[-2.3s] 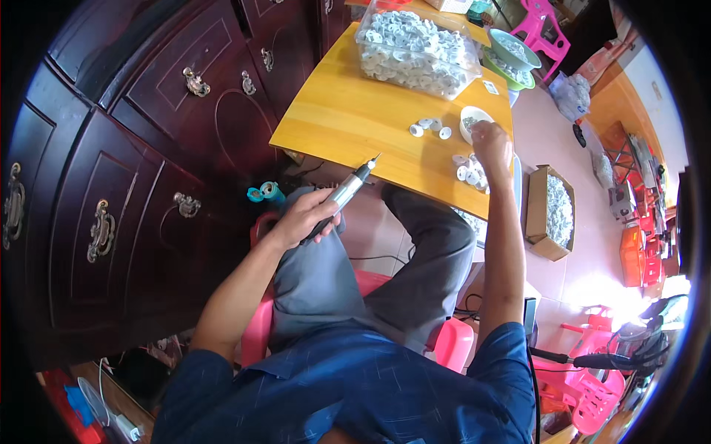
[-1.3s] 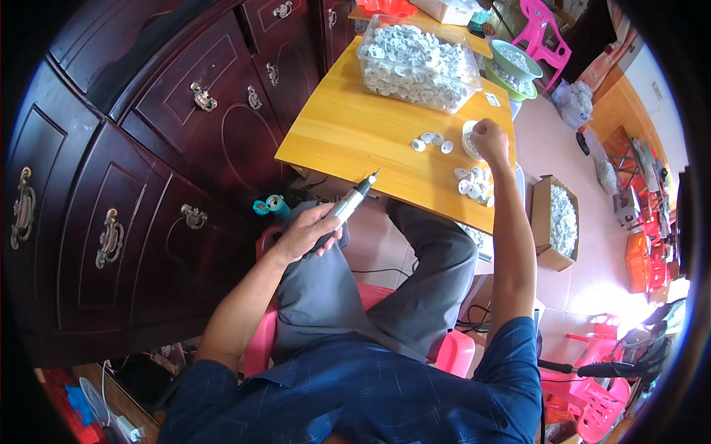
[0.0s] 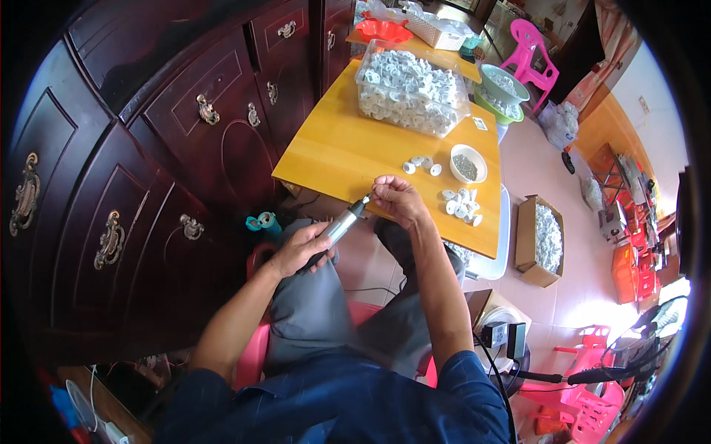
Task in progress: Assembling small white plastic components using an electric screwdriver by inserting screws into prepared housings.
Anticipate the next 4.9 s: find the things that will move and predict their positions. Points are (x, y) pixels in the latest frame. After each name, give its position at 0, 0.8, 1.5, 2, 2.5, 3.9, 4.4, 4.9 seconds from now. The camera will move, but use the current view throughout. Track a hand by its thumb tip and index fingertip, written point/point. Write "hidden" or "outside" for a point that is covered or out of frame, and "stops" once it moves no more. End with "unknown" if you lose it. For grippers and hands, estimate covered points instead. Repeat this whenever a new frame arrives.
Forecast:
white plastic housing: (435, 170) (435, 170) (435, 170) (431, 178) (384, 185) (379, 190) (382, 189) hidden
right hand: (377, 187)/(378, 182) (375, 186)/(372, 177) (435, 174)/(444, 164) (425, 174)/(427, 172) (381, 186)/(382, 179) (377, 193)/(379, 181) (382, 189)/(383, 181) (468, 171)/(464, 165)

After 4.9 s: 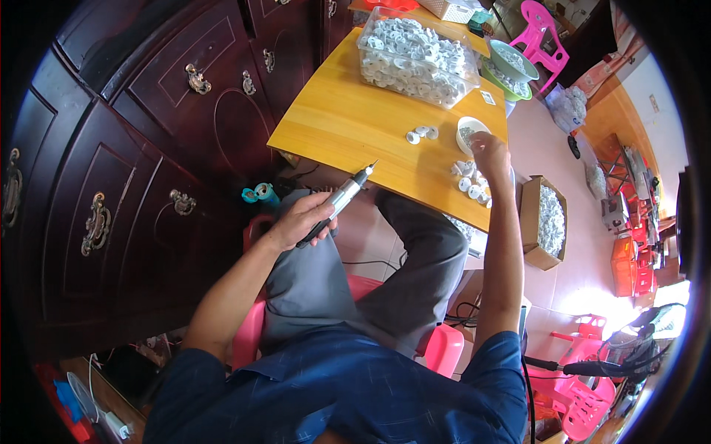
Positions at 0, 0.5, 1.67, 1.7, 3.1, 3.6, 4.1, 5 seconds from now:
white plastic housing: (432, 133) (432, 133) (432, 133) (432, 133) (433, 132) (429, 139) (383, 154) (380, 158)
right hand: (473, 145)/(470, 139) (468, 145)/(469, 142) (381, 152)/(380, 150) (381, 152)/(380, 150) (431, 136)/(437, 125) (424, 140)/(427, 132) (383, 154)/(386, 146) (379, 162)/(382, 153)

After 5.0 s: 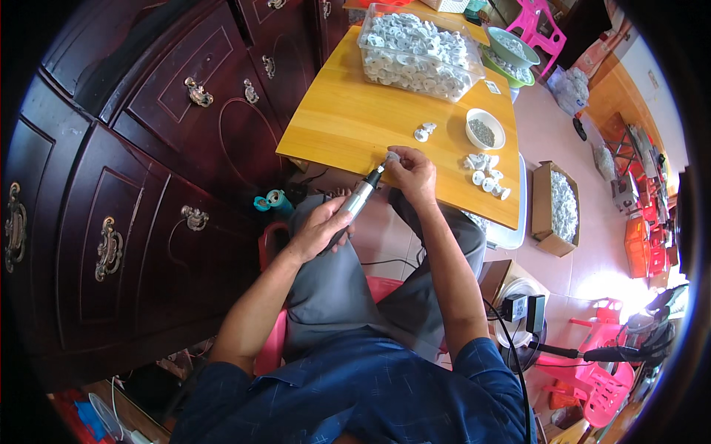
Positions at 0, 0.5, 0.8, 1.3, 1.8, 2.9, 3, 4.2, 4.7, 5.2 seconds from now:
right hand: (390, 161)/(392, 152) (391, 162)/(393, 152) (389, 163)/(391, 153) (387, 164)/(388, 154) (464, 145)/(464, 141) (480, 114)/(480, 109) (480, 112)/(481, 108) (395, 158)/(393, 156) (395, 160)/(394, 156) (404, 148)/(401, 146)

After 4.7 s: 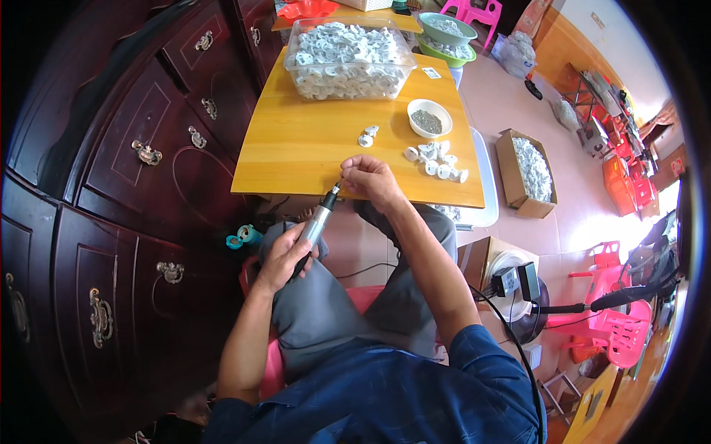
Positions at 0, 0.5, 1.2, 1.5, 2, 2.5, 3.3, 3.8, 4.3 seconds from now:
white plastic housing: (366, 140) (366, 140) (369, 146) (368, 157) (368, 155) (361, 167) (354, 171) stops
right hand: (345, 171)/(344, 167) (351, 157)/(350, 156) (367, 146)/(370, 141) (364, 160)/(363, 154) (362, 157)/(363, 153) (355, 169)/(351, 166) (351, 174)/(347, 168) (351, 178)/(348, 170) (346, 178)/(344, 171)

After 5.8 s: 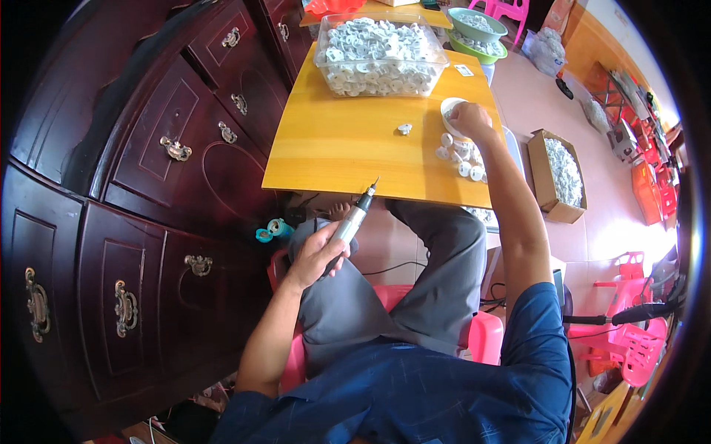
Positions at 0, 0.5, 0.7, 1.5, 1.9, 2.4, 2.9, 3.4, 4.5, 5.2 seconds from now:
silver and black electric screwdriver: (348, 226) (347, 225) (347, 224) (347, 224) (346, 225) (347, 227) (348, 228) (347, 224) (351, 223) (362, 221)
white plastic housing: (404, 129) (404, 129) (404, 129) (404, 129) (404, 129) (404, 129) (404, 129) (402, 130) (403, 161) (400, 169)
left hand: (344, 238)/(354, 224) (344, 237)/(351, 226) (343, 235)/(353, 225) (344, 237)/(352, 220) (344, 236)/(352, 219) (343, 239)/(353, 224) (343, 239)/(353, 225) (342, 237)/(352, 225) (348, 235)/(358, 223) (359, 233)/(367, 221)
right hand: (455, 123)/(453, 120) (455, 117)/(453, 114) (451, 110)/(450, 106) (388, 159)/(386, 160) (378, 172)/(375, 168) (382, 178)/(377, 172) (383, 180)/(376, 174) (404, 124)/(413, 125) (401, 163)/(398, 151) (398, 170)/(396, 164)

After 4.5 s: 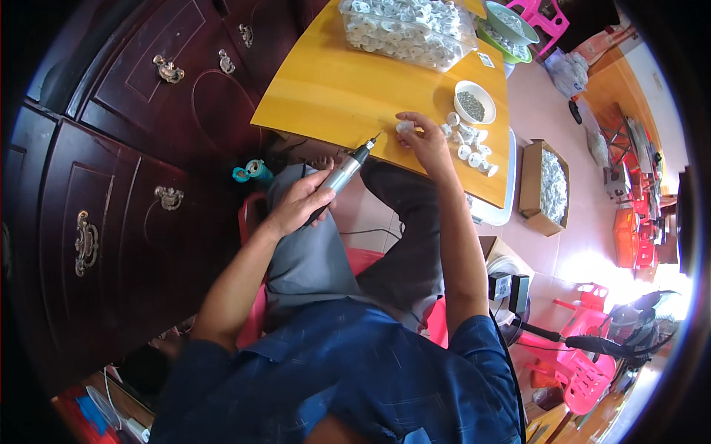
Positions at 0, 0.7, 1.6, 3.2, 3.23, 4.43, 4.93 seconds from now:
white plastic housing: (405, 128) (401, 135) (400, 136) (404, 142) (411, 143) hidden hidden
bunch of white plastic housings: (471, 143) (471, 143) (471, 143) (471, 143) (471, 143) (471, 143) (468, 129)
right hand: (402, 130)/(401, 117) (398, 136)/(397, 129) (395, 139)/(397, 132) (403, 142)/(402, 135) (409, 141)/(408, 134) (466, 99)/(473, 93) (451, 135)/(455, 121)

